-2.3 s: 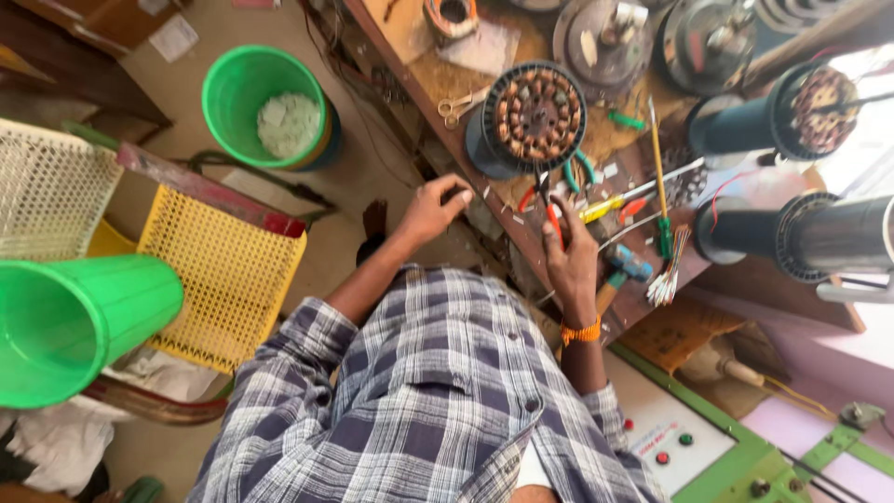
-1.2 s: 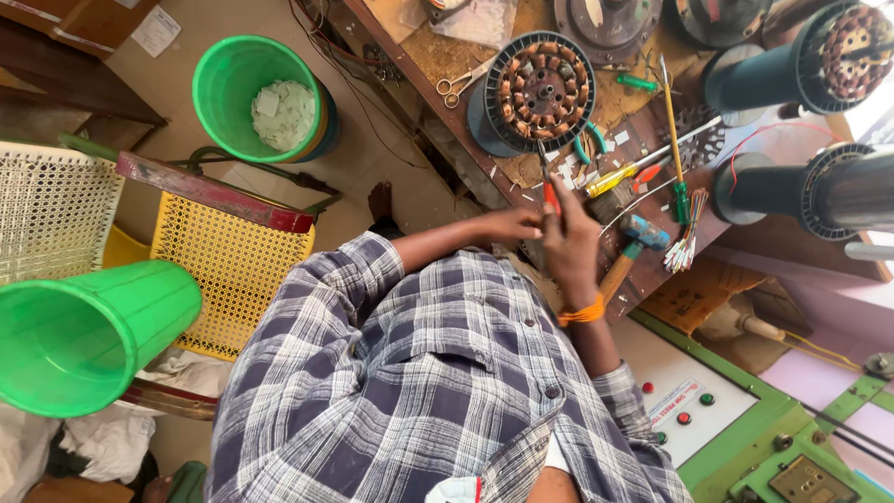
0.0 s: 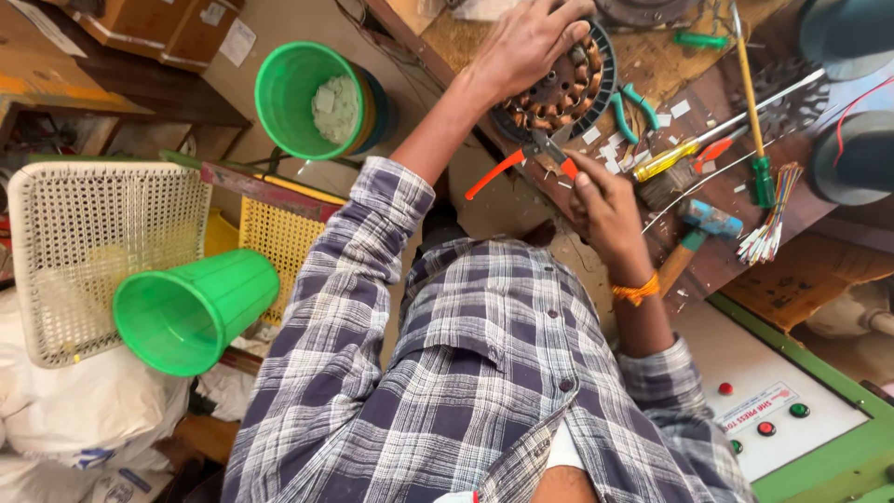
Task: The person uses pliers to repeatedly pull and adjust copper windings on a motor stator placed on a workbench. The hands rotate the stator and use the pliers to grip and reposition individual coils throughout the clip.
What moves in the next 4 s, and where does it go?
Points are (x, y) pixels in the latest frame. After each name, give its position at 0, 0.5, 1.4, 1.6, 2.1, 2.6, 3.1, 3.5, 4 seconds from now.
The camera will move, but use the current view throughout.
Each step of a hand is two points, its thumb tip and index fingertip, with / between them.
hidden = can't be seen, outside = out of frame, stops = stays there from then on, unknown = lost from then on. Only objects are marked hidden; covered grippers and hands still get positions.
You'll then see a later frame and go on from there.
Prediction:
orange-handled cutting pliers: (536, 151) (537, 145) (556, 145) (554, 143) (559, 138) (545, 140) (545, 126) (549, 140) (502, 136)
round motor stator with copper coils: (553, 75) (556, 73) (567, 56) (567, 56) (567, 56) (578, 47) (587, 34) (563, 50) (542, 58)
left hand: (583, 27)/(585, 8) (575, 20)/outside (541, 193)/(532, 204) (539, 194)/(530, 203) (516, 104)/(501, 127) outside outside outside (548, 20)/outside
right hand: (578, 180)/(565, 159) (579, 170)/(561, 149) (587, 154)/(575, 147) (576, 170)/(551, 160) (584, 149)/(534, 160) (539, 172)/(516, 159) (563, 156)/(515, 126) (562, 165)/(573, 110) (518, 167)/(523, 131)

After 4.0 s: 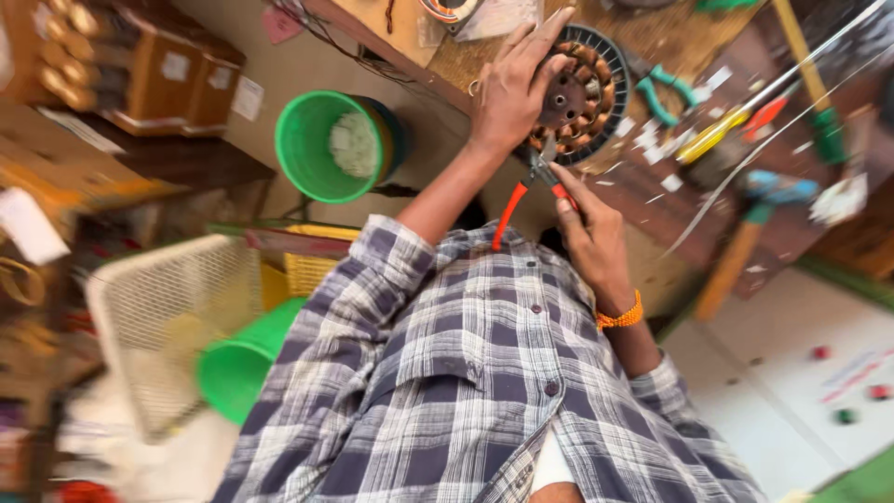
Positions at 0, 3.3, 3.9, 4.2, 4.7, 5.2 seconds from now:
orange-handled cutting pliers: (538, 179) (564, 185) (613, 190) (659, 228) (676, 250) (686, 255)
round motor stator with copper coils: (564, 95) (598, 95) (604, 89) (611, 86) (599, 115) (601, 111)
left hand: (564, 58)/(563, 5) (605, 7)/outside (622, 63)/(614, 24) (621, 54)/(620, 18) (572, 186)/(579, 156) (574, 170)/(572, 156)
right hand: (561, 206)/(559, 169) (547, 232)/(556, 226) (605, 210)/(615, 189) (637, 238)/(626, 225) (660, 258)/(659, 247) (676, 263)/(680, 257)

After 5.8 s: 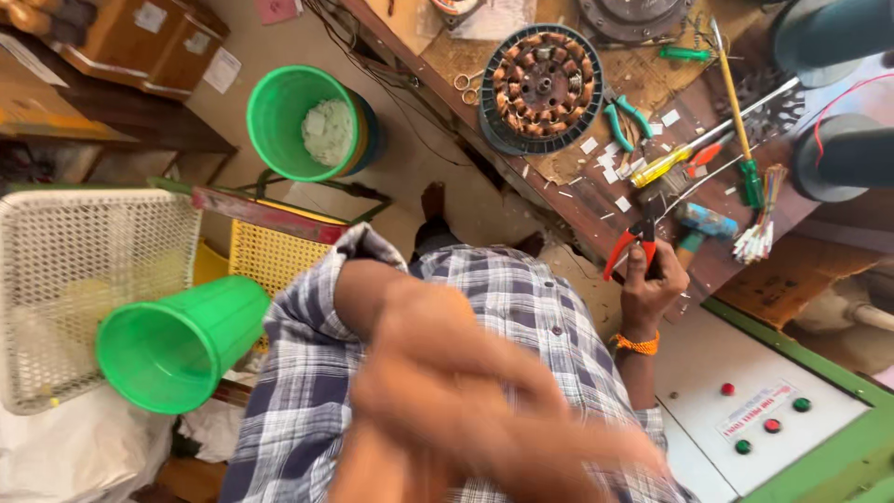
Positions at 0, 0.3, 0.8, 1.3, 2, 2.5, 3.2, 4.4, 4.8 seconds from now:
orange-handled cutting pliers: (640, 238) (654, 223) (663, 213) (644, 200) (609, 179) (545, 169) (532, 159) (535, 167) (528, 165)
left hand: (531, 412)/(537, 397) (638, 470)/(634, 444) (654, 378)/(632, 372) (644, 335)/(682, 283) (583, 191)/(586, 223) (492, 96)/(488, 94) (552, 26)/(531, 1) (551, 36)/(540, 8) (554, 28)/(546, 6)
right hand: (634, 243)/(639, 241) (648, 233)/(651, 226) (659, 222)/(656, 223) (652, 195)/(640, 190) (621, 188)/(603, 190) (572, 193)/(569, 165) (562, 180)/(554, 159) (565, 188)/(556, 168) (549, 178)/(553, 159)

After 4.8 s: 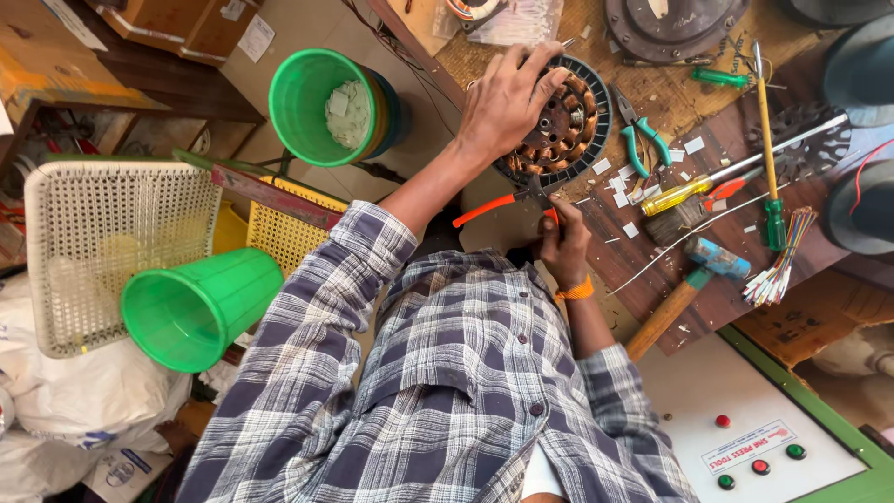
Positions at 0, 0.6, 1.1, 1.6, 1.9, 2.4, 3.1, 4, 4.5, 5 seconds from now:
orange-handled cutting pliers: (529, 200) (536, 204) (544, 194) (551, 205) (551, 204) (557, 194) (557, 184) (563, 193) (555, 192) (575, 187)
round motor stator with copper coils: (548, 119) (552, 117) (565, 119) (563, 114) (570, 114) (573, 115) (569, 113) (569, 113) (586, 91) (586, 83)
left hand: (564, 73)/(560, 46) (576, 74)/(568, 36) (586, 70)/(580, 40) (585, 61)/(580, 40) (589, 61)/(583, 39) (593, 69)/(587, 37) (517, 107)/(513, 102) (529, 213)/(517, 223) (564, 23)/(556, 19) unknown
right hand: (549, 215)/(554, 197) (565, 226)/(560, 206) (564, 210)/(561, 206) (572, 230)/(572, 215) (578, 225)/(570, 211) (584, 203)/(586, 186) (596, 205)/(579, 186) (566, 217)/(521, 223) (551, 227)/(524, 221) (577, 218)/(549, 226)

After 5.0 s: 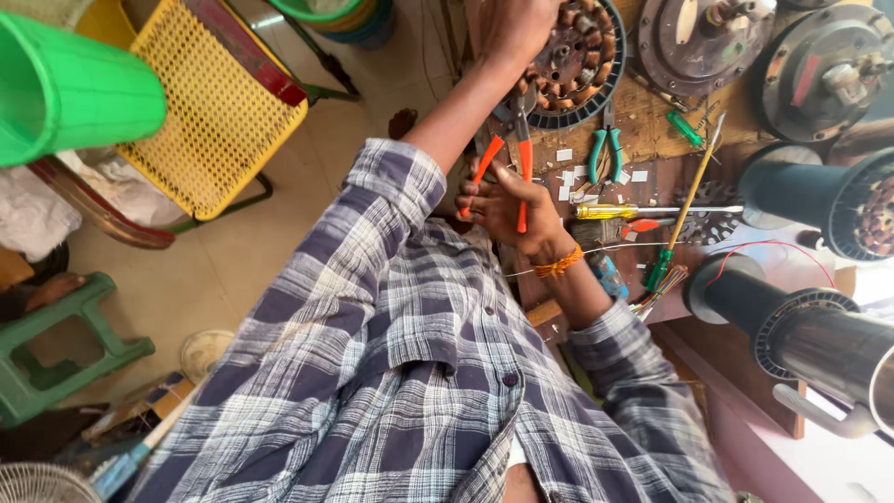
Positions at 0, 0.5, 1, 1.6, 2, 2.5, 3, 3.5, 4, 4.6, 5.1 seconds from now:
orange-handled cutting pliers: (514, 140) (505, 137) (510, 129) (502, 137) (509, 140) (526, 164) (599, 183) (547, 16) (689, 89) (637, 133) (573, 218)
round motor stator with copper coils: (564, 57) (566, 53) (563, 52) (561, 48) (561, 48) (550, 53) (539, 51) (534, 49) (540, 46) (566, 75) (568, 60)
right hand: (502, 169)/(474, 168) (478, 169)/(467, 156) (491, 169)/(475, 156) (482, 161)/(469, 159) (481, 158)/(479, 162) (518, 187)/(519, 179) (568, 194)/(563, 181) (570, 8)/outside (658, 69)/(662, 63) (611, 130)/(600, 122) (559, 220)/(551, 218)

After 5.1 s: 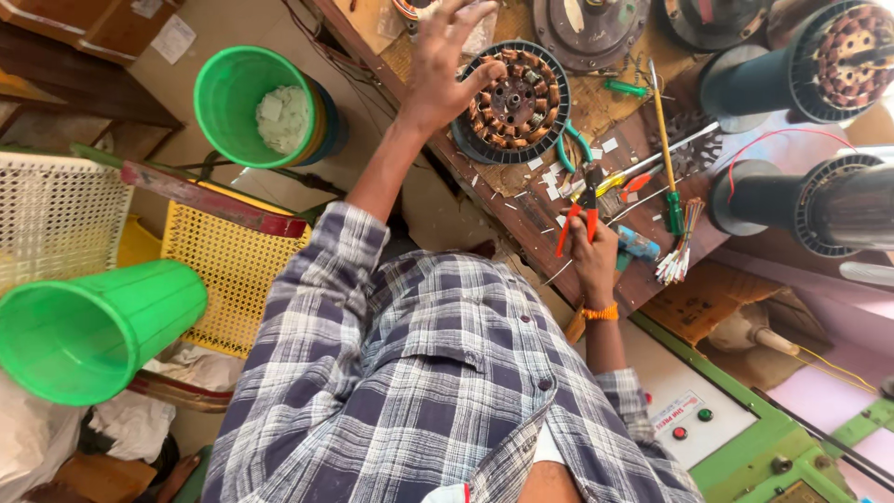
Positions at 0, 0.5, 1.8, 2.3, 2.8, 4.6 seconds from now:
orange-handled cutting pliers: (585, 207) (573, 183) (484, 182) (487, 182) (496, 180) (518, 176)
left hand: (497, 73)/(481, 18) (521, 203)/(539, 229) (553, 57)/(538, 50) (559, 59)/(540, 49) (559, 44)/(544, 36) (526, 36)/(510, 39)
right hand: (574, 215)/(566, 216) (577, 195)/(580, 173) (504, 199)/(502, 206) (508, 200)/(516, 188) (520, 199)/(517, 181) (524, 205)/(493, 194)

